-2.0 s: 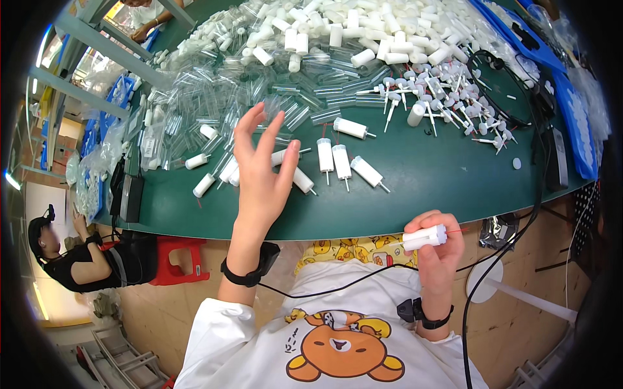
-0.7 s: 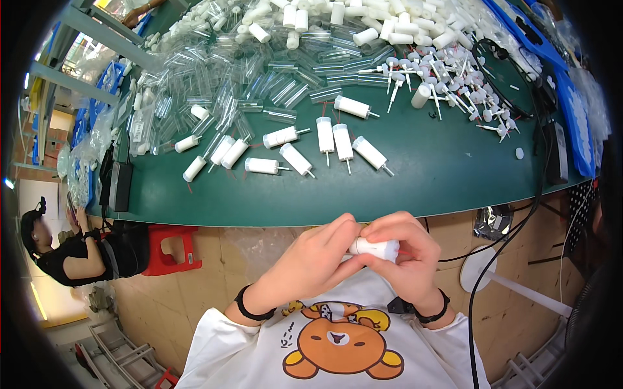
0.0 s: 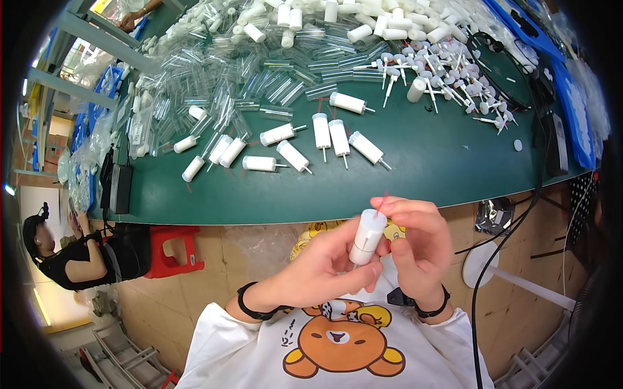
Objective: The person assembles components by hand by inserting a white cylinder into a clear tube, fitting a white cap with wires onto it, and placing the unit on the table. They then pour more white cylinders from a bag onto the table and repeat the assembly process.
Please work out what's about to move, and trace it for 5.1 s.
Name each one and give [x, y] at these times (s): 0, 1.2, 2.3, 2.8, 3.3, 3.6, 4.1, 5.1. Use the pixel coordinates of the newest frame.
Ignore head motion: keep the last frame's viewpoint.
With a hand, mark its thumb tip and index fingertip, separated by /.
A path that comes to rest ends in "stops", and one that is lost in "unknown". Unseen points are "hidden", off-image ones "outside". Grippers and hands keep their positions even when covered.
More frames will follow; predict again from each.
white cylinder with wired cap: [367, 236] [367, 239] [334, 263] [340, 252] [334, 243] [337, 243] [339, 242] [340, 239]
clear plastic tube: [361, 251] [361, 251] [332, 267] [339, 258] [333, 247] [337, 247] [339, 246] [342, 243]
left hand: [376, 271]/[388, 250] [361, 233]/[389, 237] [338, 241]/[365, 249] [341, 252]/[349, 257] [343, 242]/[342, 247] [345, 242]/[343, 254] [348, 238]/[356, 242] [340, 234]/[352, 235]
right hand: [390, 240]/[396, 216] [372, 238]/[385, 224] [371, 278]/[376, 230] [325, 287]/[329, 243] [319, 274]/[326, 233] [320, 268]/[329, 229] [320, 250]/[322, 232] [324, 258]/[323, 231]

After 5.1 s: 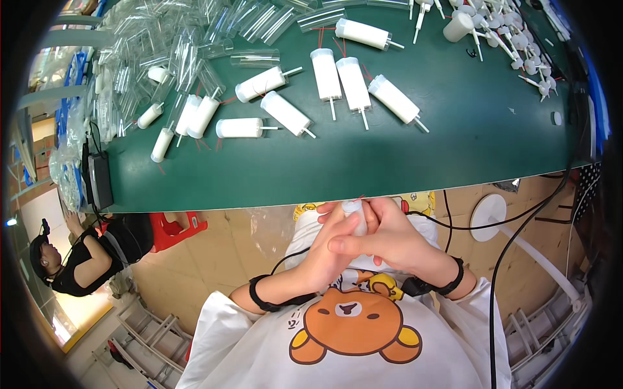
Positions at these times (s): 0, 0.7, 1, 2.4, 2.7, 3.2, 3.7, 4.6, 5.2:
white cylinder with wired cap: [354, 217] [346, 213] [346, 210] [336, 232] [346, 223] [347, 210] [343, 214] [338, 298] [319, 258]
clear plastic tube: [356, 223] [346, 217] hidden [334, 237] [346, 228] [344, 223] [343, 217] [338, 305] [324, 261]
left hand: [354, 212]/[368, 211] [361, 218]/[362, 228] [362, 216]/[365, 227] [341, 237]/[356, 224] [348, 233]/[362, 236] [353, 219]/[365, 227] [346, 215]/[359, 221] [304, 288]/[357, 267] [314, 268]/[325, 225]
right hand: [335, 244]/[331, 204] [329, 242]/[324, 205] [339, 241]/[330, 207] [340, 268]/[345, 209] [332, 252]/[337, 208] [337, 234]/[333, 206] [323, 230]/[321, 211] [339, 299]/[357, 262] [357, 265]/[365, 253]

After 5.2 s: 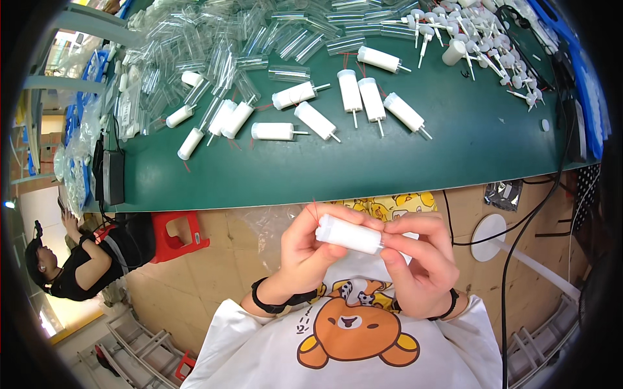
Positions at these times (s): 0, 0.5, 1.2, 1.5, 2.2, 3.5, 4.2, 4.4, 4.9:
white cylinder with wired cap: [349, 234] [357, 233] [408, 78] stops
clear plastic tube: [353, 236] [361, 235] [411, 77] stops
white cap with stem and red wires: hidden hidden hidden hidden [448, 84] hidden [413, 190] [394, 245] [420, 193]
white cylinder: hidden hidden hidden hidden hidden outside [381, 128] [369, 189] [361, 195]
left hand: [342, 247]/[349, 215] [356, 247]/[367, 218] [347, 205]/[356, 179] [348, 204]/[361, 186] [367, 202]/[387, 169] [386, 171]/[391, 164] [363, 193]/[383, 143] [369, 222]/[376, 163] [362, 212]/[360, 170]
right hand: [375, 255]/[384, 238] [379, 251]/[389, 238] [456, 139]/[464, 120] [491, 90]/[493, 84] [467, 151]/[468, 124] outside [423, 206]/[396, 155] [395, 264]/[375, 234] [411, 214]/[402, 179]

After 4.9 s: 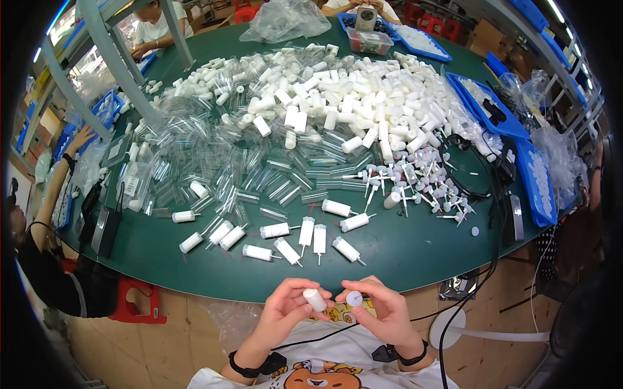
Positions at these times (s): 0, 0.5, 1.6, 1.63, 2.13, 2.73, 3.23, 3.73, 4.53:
white cap with stem and red wires: [354, 299] [329, 319] [328, 294] [328, 294] [332, 292] [339, 293] [341, 293] [341, 289] [315, 199]
white cylinder: [314, 300] [317, 309] [320, 305] [321, 306] [324, 303] [327, 300] [327, 300] [332, 292] [319, 206]
left hand: [314, 311]/[314, 284] [320, 319]/[325, 297] [325, 308]/[327, 274] [325, 307]/[327, 273] [328, 304]/[324, 284] [326, 305]/[324, 292] [332, 309]/[324, 290] [322, 299]/[324, 290] [284, 281]/[289, 273]
right hand: [348, 312]/[342, 291] [327, 323]/[325, 305] [336, 295]/[327, 282] [335, 296]/[325, 284] [337, 296]/[330, 280] [334, 299]/[340, 284] [340, 298]/[344, 280] [320, 304]/[322, 282] [313, 210]/[319, 199]

